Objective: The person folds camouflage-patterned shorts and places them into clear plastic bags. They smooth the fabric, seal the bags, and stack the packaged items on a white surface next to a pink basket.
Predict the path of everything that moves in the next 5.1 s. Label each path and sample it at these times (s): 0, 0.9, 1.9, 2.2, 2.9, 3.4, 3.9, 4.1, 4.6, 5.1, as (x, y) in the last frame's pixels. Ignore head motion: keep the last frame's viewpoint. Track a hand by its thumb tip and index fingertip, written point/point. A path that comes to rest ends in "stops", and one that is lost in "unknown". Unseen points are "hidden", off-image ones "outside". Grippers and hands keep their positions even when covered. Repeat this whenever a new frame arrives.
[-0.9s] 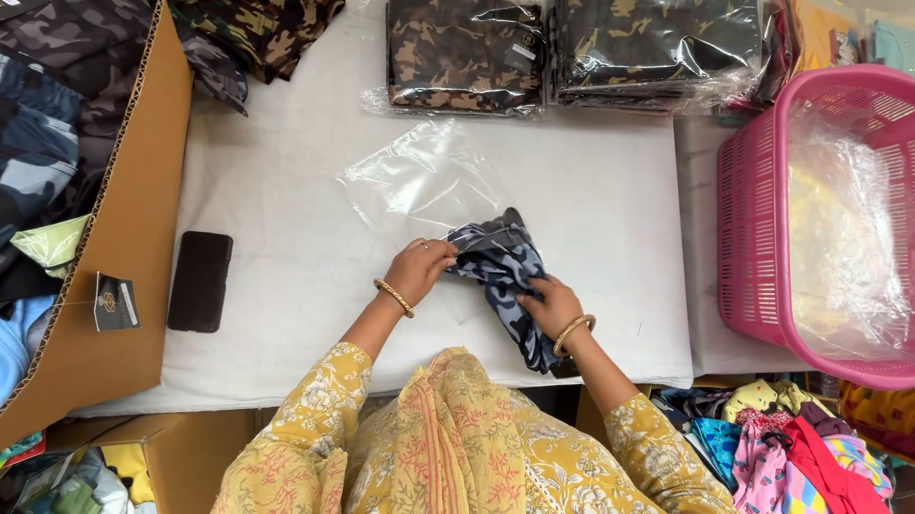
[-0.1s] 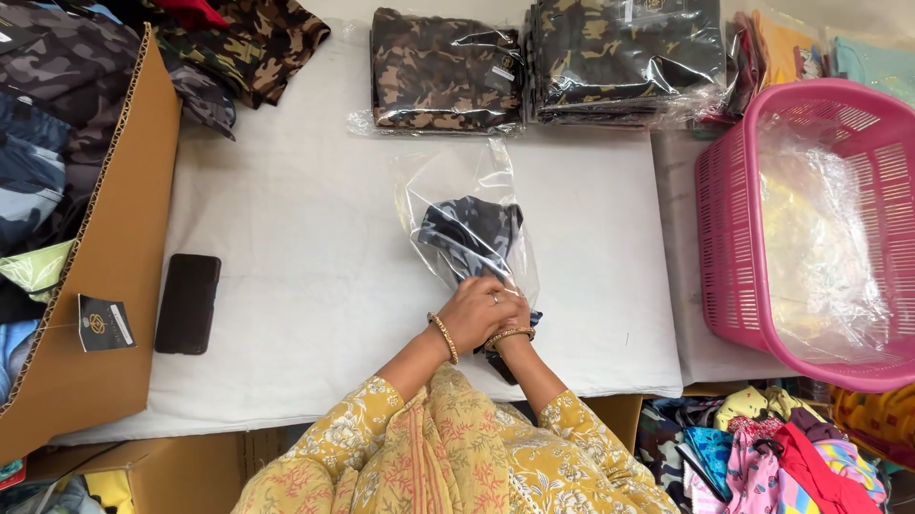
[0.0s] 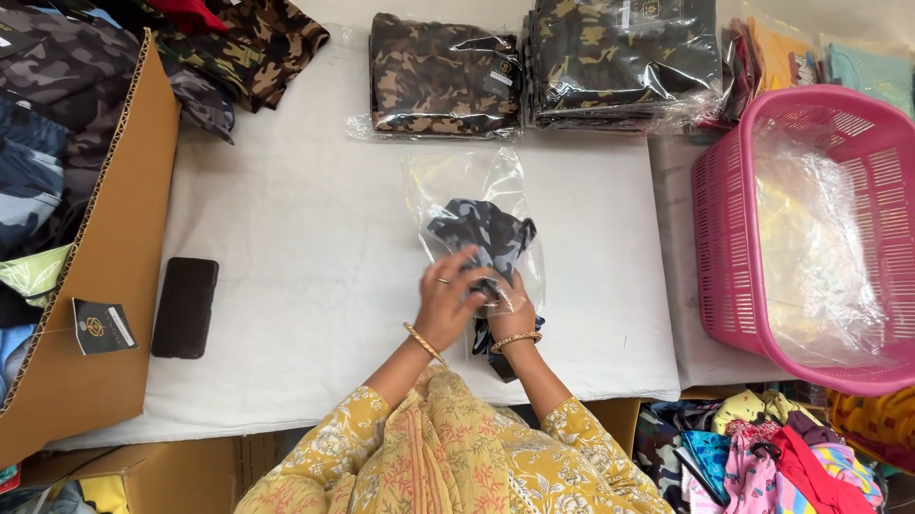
blue-grey camouflage shorts: (483, 260) (481, 255) (479, 260) (479, 267) (472, 235) (479, 229) (477, 225) (482, 228) (472, 223) (472, 225)
clear plastic bag: (473, 231) (478, 265) (472, 258) (473, 261) (470, 242) (476, 234) (472, 227) stops
left hand: (485, 296)/(486, 269) (433, 284)/(460, 290) (444, 337)/(432, 311) (438, 331)/(437, 314) (457, 316)/(434, 305) (497, 298)/(497, 294) (482, 309)/(481, 301) (480, 312)/(481, 301) (475, 315)/(478, 309) (467, 312)/(473, 300)
right hand: (489, 294)/(488, 278) (487, 286)/(491, 266) (478, 317)/(474, 291) (480, 326)/(482, 301) (476, 275)/(482, 245) (470, 248)/(471, 219) (407, 215)/(410, 190) (414, 199)/(422, 200) (409, 209)/(397, 181) (432, 235)/(417, 209)

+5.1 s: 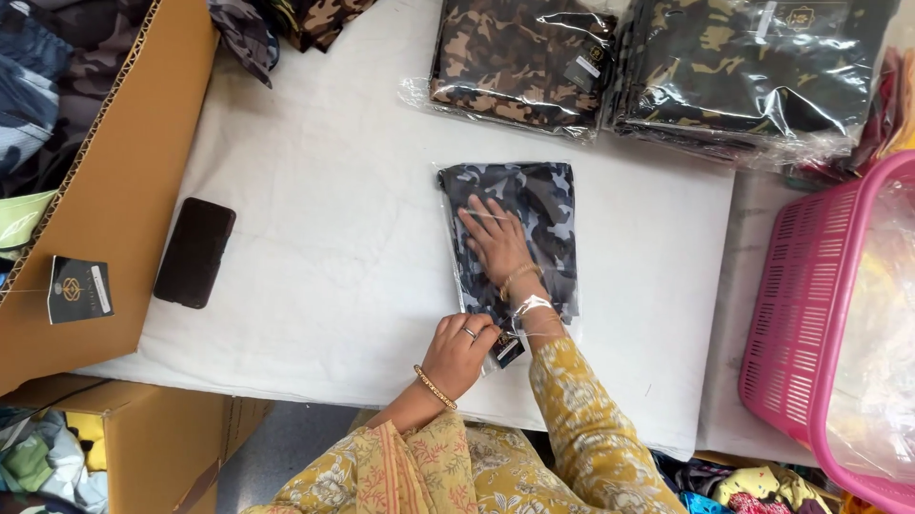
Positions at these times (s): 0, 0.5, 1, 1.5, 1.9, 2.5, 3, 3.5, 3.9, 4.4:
blue-grey camouflage shorts: (516, 240) (514, 253) (511, 261) (515, 261) (513, 262) (513, 260) (515, 258) (513, 256) (513, 254) (519, 242)
clear plastic bag: (513, 248) (512, 260) (510, 267) (513, 265) (511, 266) (511, 264) (512, 261) (512, 264) (511, 265) (515, 252)
left hand: (488, 342)/(497, 332) (474, 364)/(484, 336) (486, 361)/(489, 325) (485, 353)/(480, 347) (484, 354)/(481, 346) (484, 354)/(480, 348) (479, 350)/(468, 344) (474, 341)/(447, 315) (471, 332)/(452, 313) (420, 337)/(449, 324)
right hand: (469, 239)/(460, 208) (511, 322)/(529, 289) (514, 384)/(535, 363) (538, 355)/(549, 337) (513, 367)/(539, 341) (539, 343)/(547, 329) (553, 369)/(555, 347) (518, 352)/(516, 339) (540, 384)/(535, 377) (554, 364)/(548, 351)

